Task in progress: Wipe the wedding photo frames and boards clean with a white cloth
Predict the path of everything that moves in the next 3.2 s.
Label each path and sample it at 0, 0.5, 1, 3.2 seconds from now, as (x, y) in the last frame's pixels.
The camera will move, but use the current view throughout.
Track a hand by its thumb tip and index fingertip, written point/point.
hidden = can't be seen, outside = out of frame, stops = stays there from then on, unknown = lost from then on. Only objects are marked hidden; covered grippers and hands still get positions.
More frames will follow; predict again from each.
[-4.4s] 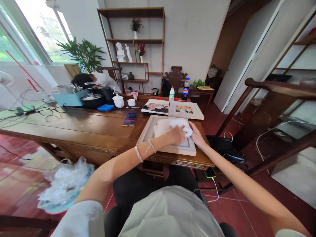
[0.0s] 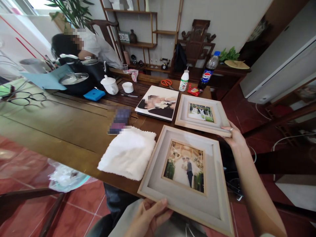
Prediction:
white cloth: (128, 153) (128, 153) (128, 153) (233, 159)
framed wedding photo of couple under golden arch: (185, 167) (186, 166) (185, 164) (177, 162)
left hand: (167, 198)/(164, 196) (158, 192)/(160, 190) (152, 203)/(152, 215) (148, 153)/(150, 140)
right hand: (222, 128)/(223, 118) (218, 125)/(219, 116) (219, 123)/(226, 116) (215, 179)/(221, 161)

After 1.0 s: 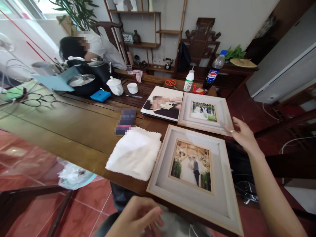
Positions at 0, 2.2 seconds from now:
white cloth: (135, 153) (242, 162)
framed wedding photo of couple under golden arch: (192, 167) (182, 164)
left hand: (160, 204)/(160, 217) (155, 154)/(156, 142)
right hand: (226, 125)/(233, 117) (223, 182)/(230, 164)

